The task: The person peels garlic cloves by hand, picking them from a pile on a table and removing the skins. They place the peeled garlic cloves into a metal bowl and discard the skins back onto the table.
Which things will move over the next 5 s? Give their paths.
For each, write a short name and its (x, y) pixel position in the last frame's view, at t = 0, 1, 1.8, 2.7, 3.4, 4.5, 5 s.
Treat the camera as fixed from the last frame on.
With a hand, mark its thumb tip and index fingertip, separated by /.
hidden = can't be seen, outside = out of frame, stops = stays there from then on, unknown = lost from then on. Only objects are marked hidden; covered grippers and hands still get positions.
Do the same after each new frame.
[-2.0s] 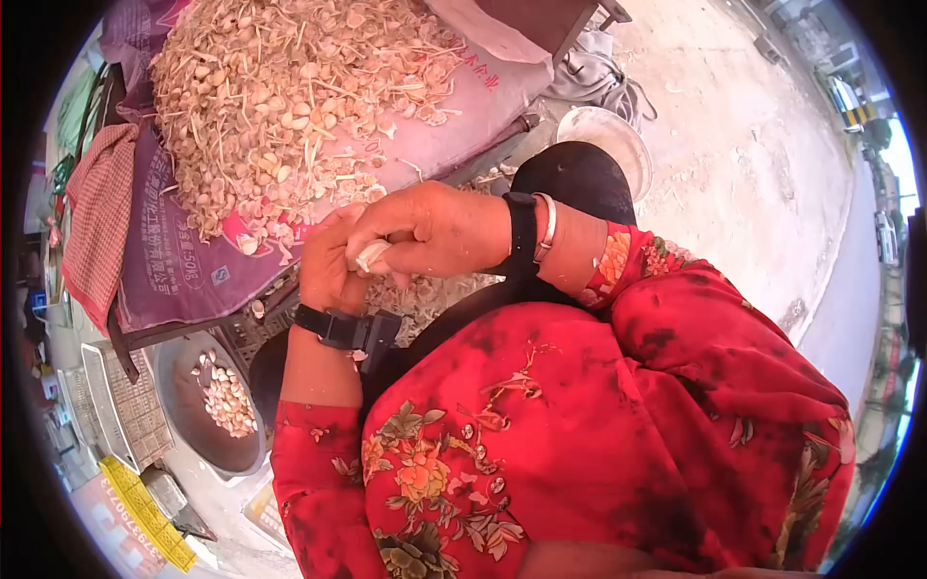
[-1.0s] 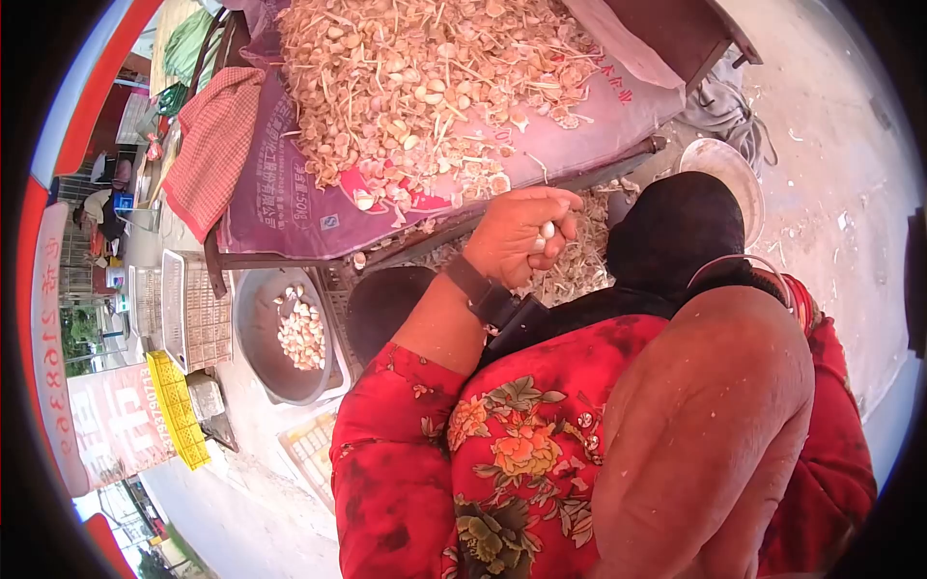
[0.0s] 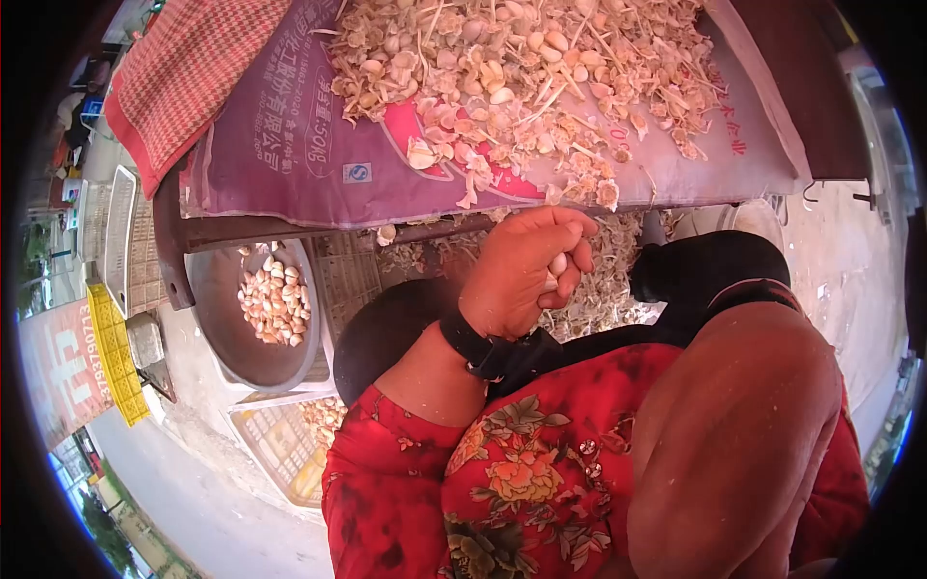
small handful of garlic cloves: (555, 271) (318, 357) hidden hidden hidden hidden hidden
garlic clove cluster with papery skin: hidden hidden hidden (523, 300) (512, 312) (495, 361) (522, 343)
left hand: (571, 227)/(591, 229) (295, 294)/(333, 282) (384, 301)/(384, 254) (555, 311)/(556, 302) (533, 325)/(545, 312) (493, 368)/(534, 338) (493, 317)/(563, 312)
right hand: (766, 488)/(724, 518) (493, 159)/(477, 147) (442, 163)/(451, 168) (547, 272)/(540, 269) (542, 199)/(529, 189) (523, 151)/(519, 136) (609, 181)/(607, 171)

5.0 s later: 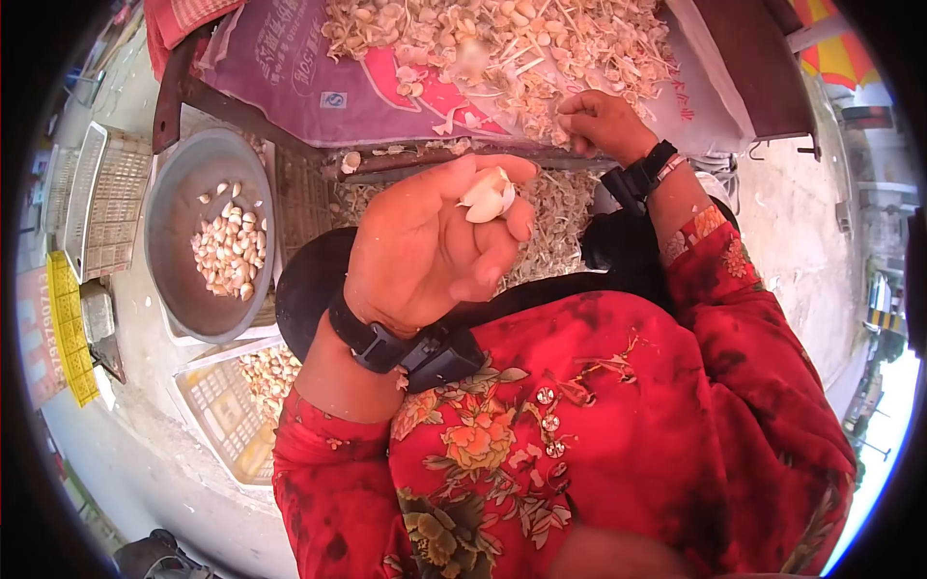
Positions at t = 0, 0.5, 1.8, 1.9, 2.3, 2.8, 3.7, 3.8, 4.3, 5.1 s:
garlic clove cluster with papery skin: (488, 194) (567, 279) (521, 446) (516, 462) hidden hidden hidden hidden hidden hidden
small curved garlic clove: hidden hidden hidden hidden hidden hidden (532, 137) (533, 139) (457, 124) (470, 136)
left hand: (462, 161)/(526, 168) (557, 231)/(612, 259) (652, 560)/(653, 550) (543, 410)/(594, 424) (181, 280)/(195, 260) (248, 398)/(253, 392) (526, 142)/(532, 147) (513, 132)/(525, 134) (458, 106)/(473, 113) (476, 115)/(485, 121)
right hand: (564, 118)/(562, 113) (573, 134)/(570, 129) (560, 146)/(559, 139) (559, 124)/(559, 117) (506, 88)/(501, 61) (522, 63)/(523, 57) (550, 128)/(533, 112) (559, 126)/(541, 110) (512, 55)/(503, 51) (542, 92)/(547, 95)

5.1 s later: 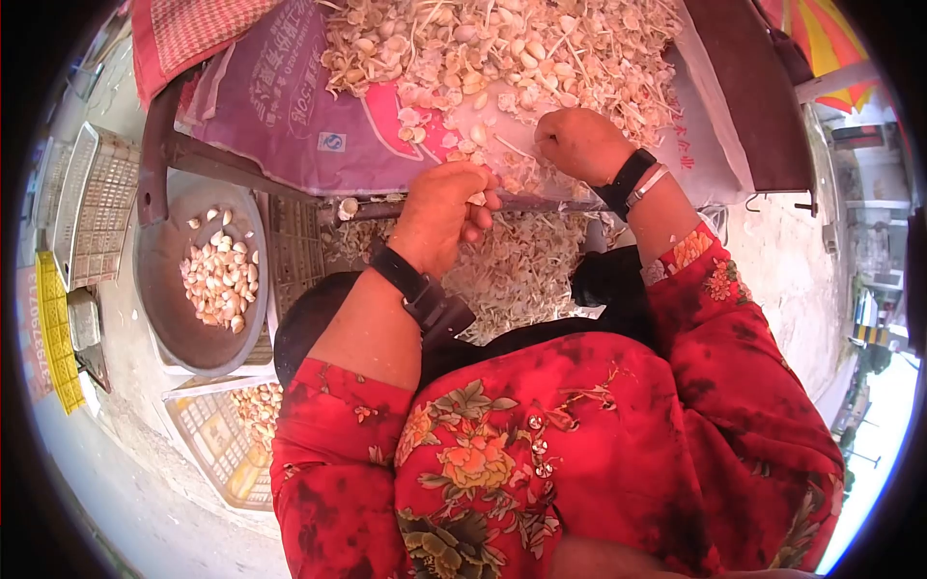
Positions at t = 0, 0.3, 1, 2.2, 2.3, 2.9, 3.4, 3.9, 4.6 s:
small curved garlic clove: (477, 198) (486, 197) (480, 184) (503, 191) (503, 192) (514, 208) (525, 207) (527, 216) (517, 215)
tan garlic clove: hidden hidden (490, 101) (528, 174) (526, 182) (539, 185) (542, 190) (546, 199) (533, 193)
left hand: (483, 177)/(492, 182) (493, 172)/(501, 180) (486, 161)/(494, 165) (521, 155)/(525, 171) (522, 157)/(525, 176) (532, 162)/(537, 187) (540, 168)/(548, 186) (548, 191)/(547, 195) (518, 182)/(545, 184)
right hand: (549, 145)/(552, 148) (486, 85)/(477, 73) (497, 105)/(490, 91) (535, 187)/(548, 186) (536, 195)/(549, 193) (558, 194)/(553, 176) (561, 187)/(558, 185) (567, 194)/(560, 191) (578, 201)/(569, 191)

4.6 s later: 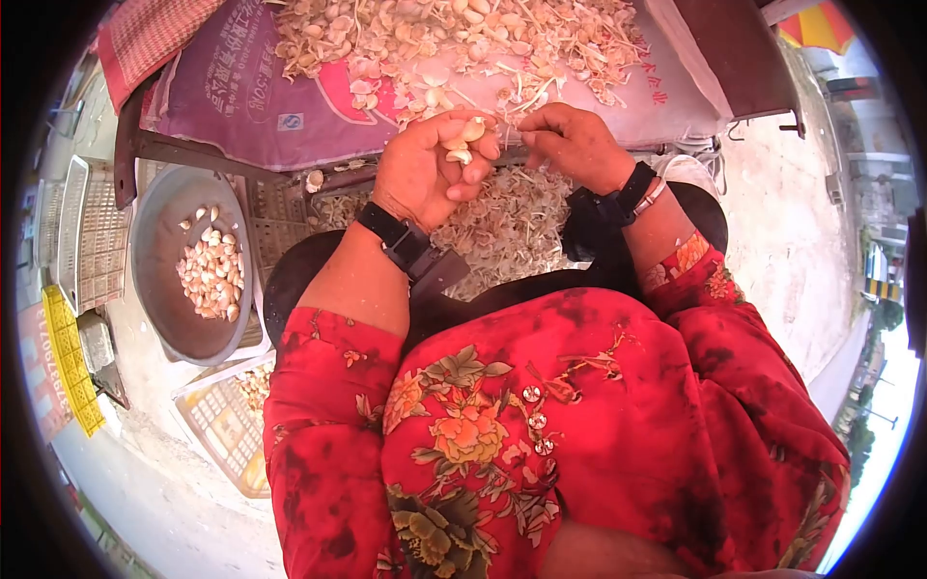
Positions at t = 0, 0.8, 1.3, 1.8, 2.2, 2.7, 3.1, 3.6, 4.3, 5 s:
small curved garlic clove: (459, 155) hidden hidden (431, 169) (457, 174) (458, 188) (444, 176) (437, 165) hidden hidden
tan garlic clove: (472, 130) hidden hidden (449, 137) (467, 151) (475, 166) (462, 147) (456, 134) (435, 129) hidden
slender garlic clove: (455, 143) hidden hidden (432, 149) (457, 161) (460, 173) (446, 158) (438, 147) (437, 151) hidden
pale white garlic clove: hidden hidden hidden (461, 76) (500, 102) (517, 169) hidden hidden hidden (419, 214)
left hand: (454, 121)/(484, 121) outside outside (404, 108)/(465, 113) (433, 117)/(481, 135) (440, 130)/(492, 144) (406, 119)/(473, 127) (387, 101)/(469, 109) (389, 104)/(452, 102) (159, 278)/(175, 234)
right hand: (532, 138)/(524, 131) (494, 130)/(488, 125) (438, 96)/(428, 91) (466, 82)/(463, 67) (515, 91)/(492, 88) (539, 168)/(493, 138) (676, 560)/outside (658, 517)/(614, 543) (458, 159)/(444, 147) (433, 215)/(426, 211)

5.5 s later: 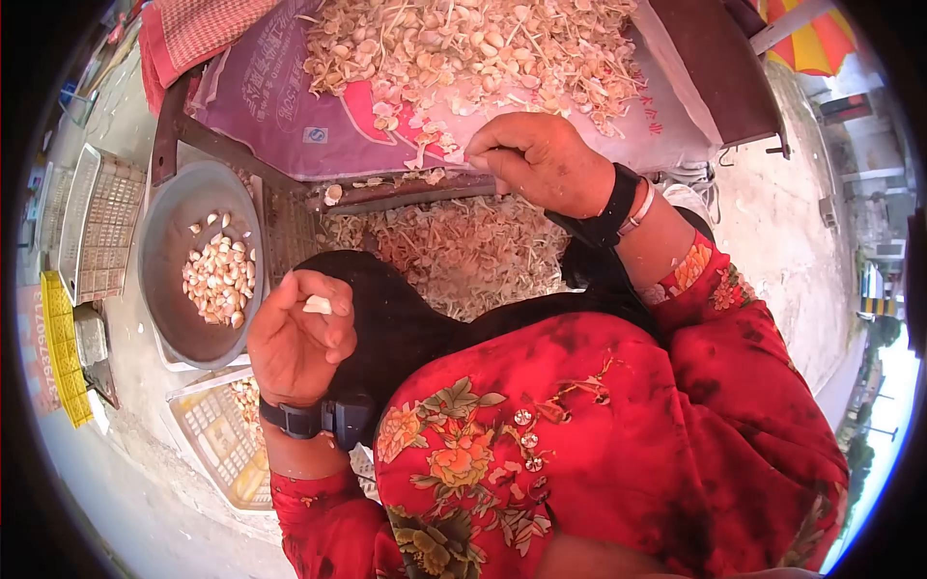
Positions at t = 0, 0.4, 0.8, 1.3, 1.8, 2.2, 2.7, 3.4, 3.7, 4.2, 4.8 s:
pink-skinned garlic clove: hidden hidden hidden (516, 132) (566, 147) hidden hidden (503, 131) (482, 124) (569, 161) (535, 153)
garlic clove with loose skin: hidden hidden hidden hidden hidden hidden hidden (527, 98) (542, 114) (543, 145) (512, 174)
left hand: (284, 276)/(323, 289) (233, 420)/(241, 415) (279, 197)/(316, 185) (495, 128)/(507, 139) (551, 126)/(583, 133) (542, 256)/(616, 274) (419, 249)/(478, 297) (468, 106)/(517, 114) (454, 107)/(491, 108) (525, 151)/(588, 155) (565, 359)/(546, 369)
right hand: (487, 161)/(478, 152) (538, 83)/(531, 79) (536, 86)/(528, 81) (522, 130)/(517, 126) (540, 83)/(537, 77) (525, 86)/(522, 78) (518, 88)/(514, 81) (540, 93)/(526, 86) (564, 106)/(535, 105) (552, 143)/(531, 135) (524, 169)/(503, 164)

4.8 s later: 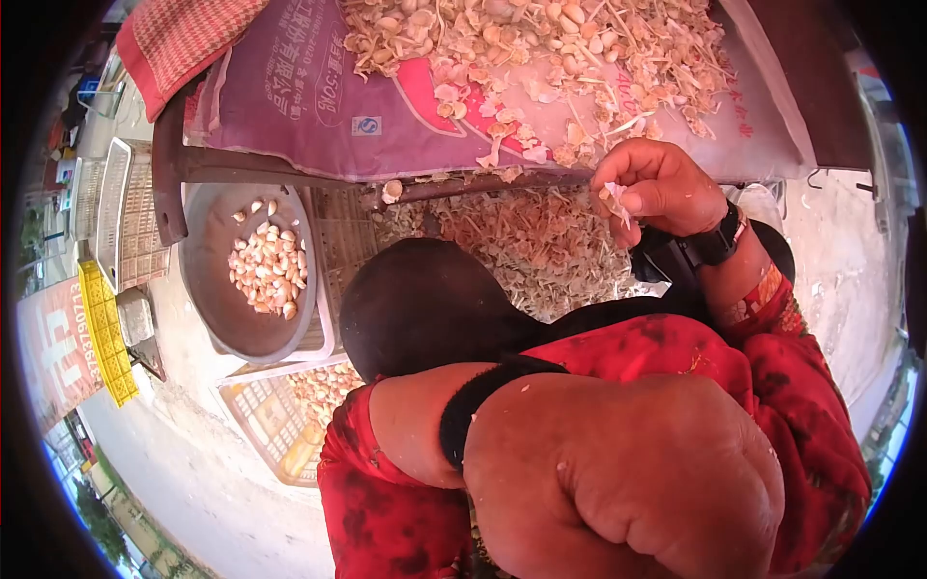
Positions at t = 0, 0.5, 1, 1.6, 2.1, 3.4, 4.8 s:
pink-skinned garlic clove: (724, 345) (699, 384) (549, 192) (583, 194) (598, 215) (582, 183) (577, 176)
garlic clove with loose skin: (613, 200) (638, 179) (726, 341) (657, 244) (618, 200) (589, 165) hidden
left hand: outside/(651, 570) (662, 292)/(719, 336) (551, 143)/(574, 172) (594, 154)/(605, 179) (614, 153)/(643, 194) (598, 139)/(609, 148) (598, 126)/(602, 143)
right hand: (629, 199)/(601, 183) (656, 181)/(625, 165) (751, 344)/(718, 296) (788, 428)/(777, 412) (676, 105)/(670, 101) (635, 79)/(627, 75) (618, 115)/(599, 104)

